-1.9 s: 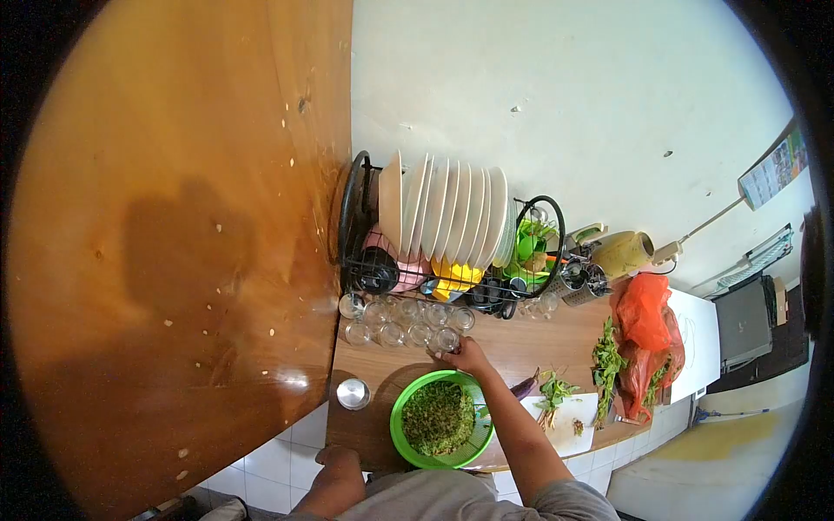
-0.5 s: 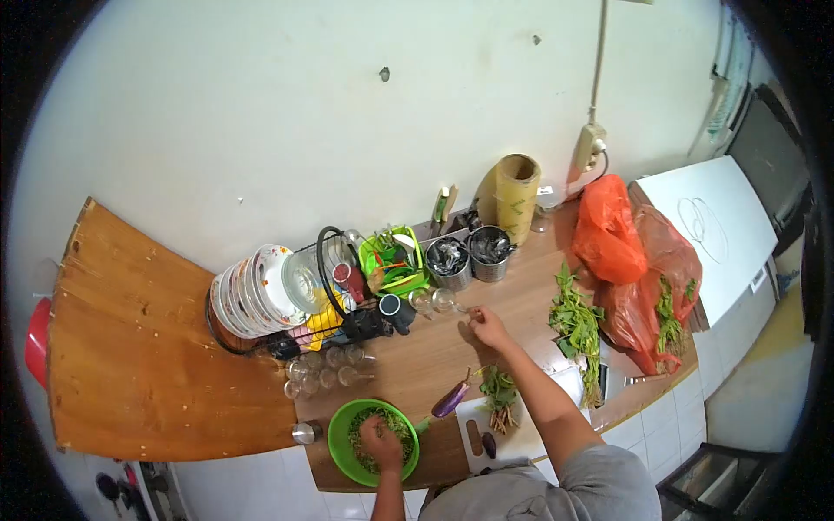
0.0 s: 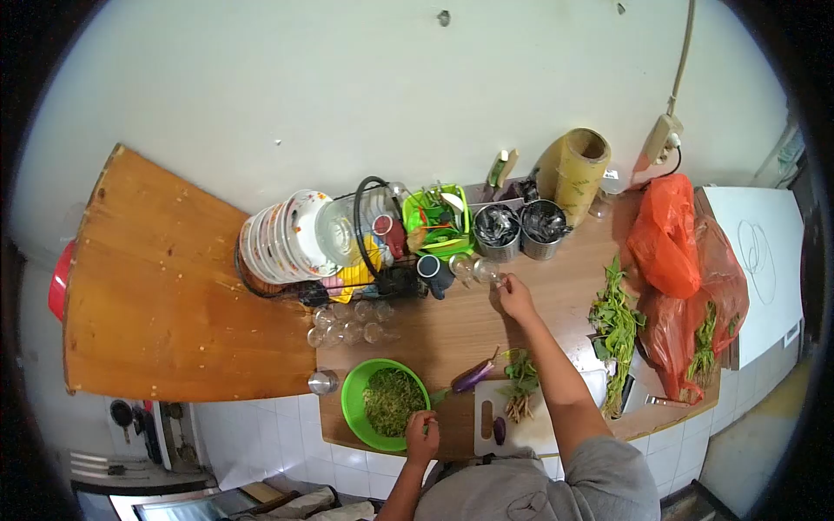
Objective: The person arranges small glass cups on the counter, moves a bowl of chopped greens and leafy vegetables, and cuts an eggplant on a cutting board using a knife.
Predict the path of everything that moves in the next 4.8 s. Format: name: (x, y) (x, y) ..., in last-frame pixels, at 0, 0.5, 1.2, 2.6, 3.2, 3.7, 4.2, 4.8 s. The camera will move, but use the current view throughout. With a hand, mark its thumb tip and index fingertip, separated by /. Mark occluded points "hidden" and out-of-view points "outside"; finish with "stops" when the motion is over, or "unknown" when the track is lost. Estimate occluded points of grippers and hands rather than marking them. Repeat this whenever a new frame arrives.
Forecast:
clear glass mug: (485, 271) (485, 295) (345, 351) (312, 358) stops
left hand: (432, 420)/(434, 416) (411, 429)/(413, 425) (316, 391)/(295, 382) (309, 369)/(300, 360) (314, 370)/(308, 361) (318, 378)/(309, 368) (346, 408)/(332, 400) (365, 435)/(354, 430)
right hand: (500, 284)/(504, 284) (498, 308)/(501, 308) (365, 360)/(371, 357) (326, 360)/(328, 359) (334, 361)/(338, 353) (403, 351)/(405, 346) (466, 303)/(473, 295) (470, 285)/(473, 286)

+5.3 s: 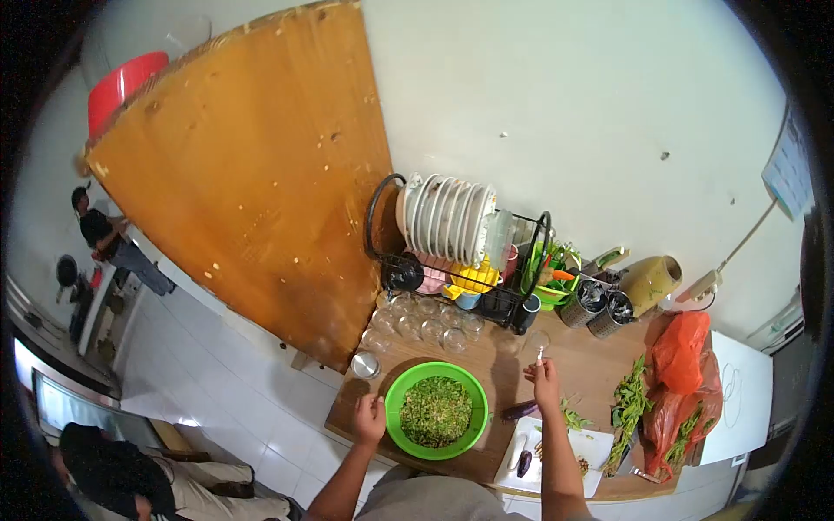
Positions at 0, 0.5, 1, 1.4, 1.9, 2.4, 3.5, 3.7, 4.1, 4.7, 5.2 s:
clear glass mug: (537, 346) (417, 353) (395, 350) (396, 347) (391, 346) (402, 351) stops
left hand: (380, 399)/(374, 395) (407, 378)/(399, 343) (400, 368)/(391, 338) (396, 358)/(386, 338) (381, 360)/(374, 330) (378, 345)/(372, 328) (378, 346)/(369, 329) (381, 346)/(373, 330) (381, 347)/(371, 331) (384, 363)/(380, 359) (441, 396)/(434, 397)
right hand: (539, 361)/(535, 364) (432, 360)/(442, 363) (403, 353)/(418, 348) (382, 356)/(401, 327) (390, 360)/(398, 334) (398, 366)/(397, 341) (395, 361)/(395, 337) (395, 359)/(404, 340) (393, 357)/(409, 344) (477, 401)/(484, 407) (506, 394)/(509, 394)

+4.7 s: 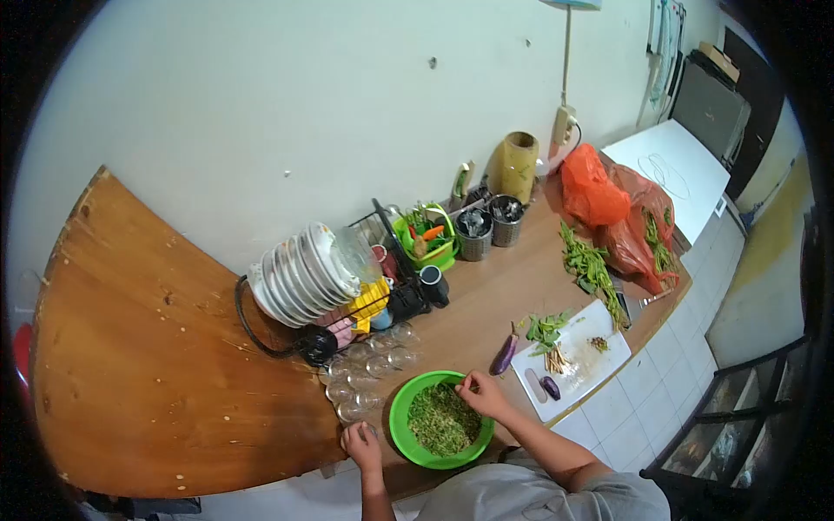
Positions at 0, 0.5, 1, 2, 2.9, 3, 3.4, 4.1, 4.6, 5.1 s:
green bowl of chopped greens: (442, 419) (442, 419) (442, 419) (442, 419) (446, 415) (447, 413) (459, 398) (507, 353) (537, 265) (549, 258)
left hand: (365, 426)/(360, 425) (427, 412)/(423, 417) (458, 482)/(459, 486) (441, 492)/(443, 497) (411, 438)/(409, 437) (411, 437)/(409, 436) (426, 428)/(424, 422) (464, 417)/(464, 415) (497, 425)/(492, 425) (503, 426)/(498, 425)
right hand: (457, 390)/(468, 388) (477, 361)/(479, 357) (443, 302)/(442, 296) (447, 295)/(447, 299) (490, 402)/(491, 387) (494, 403)/(494, 386) (505, 387)/(505, 371) (552, 341)/(546, 333) (572, 283)/(574, 277) (579, 281)/(583, 278)

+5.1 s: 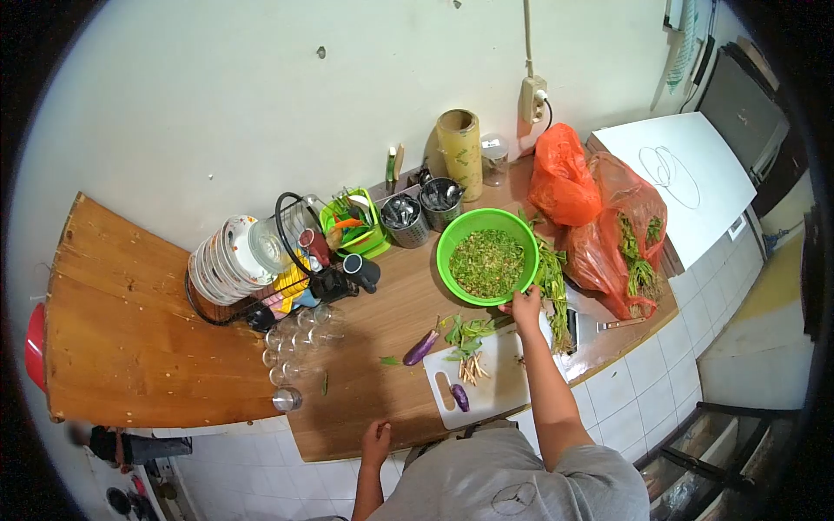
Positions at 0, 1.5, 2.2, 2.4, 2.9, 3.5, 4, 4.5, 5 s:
green bowl of chopped greens: (487, 257) (483, 259) (476, 260) (490, 242) (526, 223) stops
bunch of leafy greens: (551, 280) (535, 250) (542, 295) (579, 300) (622, 284) (615, 270) (491, 275) (461, 282) (470, 284)
left hand: (389, 425)/(388, 421) (480, 299)/(460, 304) (477, 309)/(471, 302) (488, 289)/(482, 282) (523, 255)/(515, 253) (516, 273)/(505, 268) (472, 324)/(462, 315) (466, 342)/(462, 332) (425, 353)/(414, 340)
right hand: (516, 290)/(523, 286) (534, 270)/(542, 242) (545, 273)/(544, 253) (579, 267)/(574, 257) (627, 255)/(623, 243) (608, 254)/(599, 238) (477, 280)/(461, 258) (464, 307)/(450, 277) (494, 362)/(490, 351)

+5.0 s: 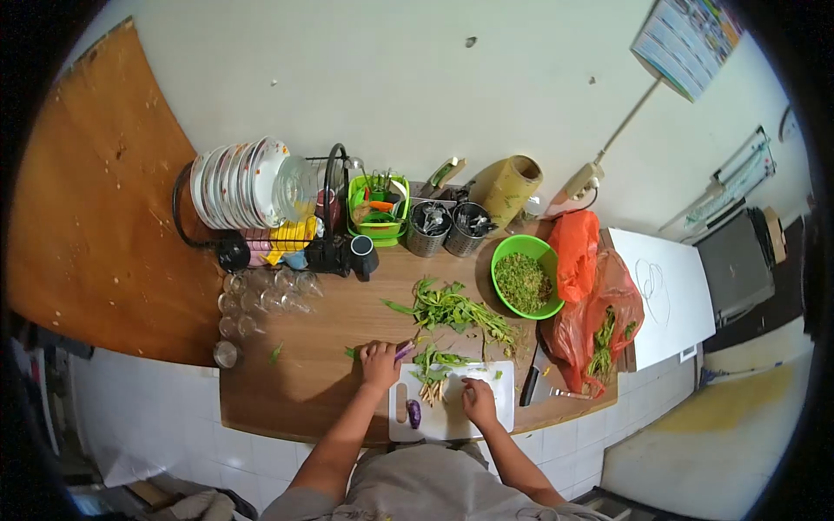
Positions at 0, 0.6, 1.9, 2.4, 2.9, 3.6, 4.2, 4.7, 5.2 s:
long purple eggplant: (396, 353) (385, 397) (510, 411) (526, 406) (506, 422) (463, 415) (456, 413) (439, 417) (438, 417)
black-handled kitchen knife: (534, 373) (534, 373) (544, 383) (543, 396) (533, 398) (511, 379) (505, 386) stops
left hand: (400, 362)/(394, 346) (388, 393)/(387, 393) (516, 410)/(512, 407) (530, 400)/(527, 401) (508, 416)/(508, 419) (464, 422)/(461, 408) (449, 411)/(446, 400) (415, 403)/(405, 404) (428, 412)/(413, 409)
right hand: (465, 392)/(465, 382) (446, 418)/(449, 419) (549, 407)/(545, 412) (556, 418)/(554, 419) (542, 417)/(543, 420) (518, 414)/(526, 403) (480, 417)/(490, 404) (448, 429)/(453, 406) (443, 428)/(442, 408)

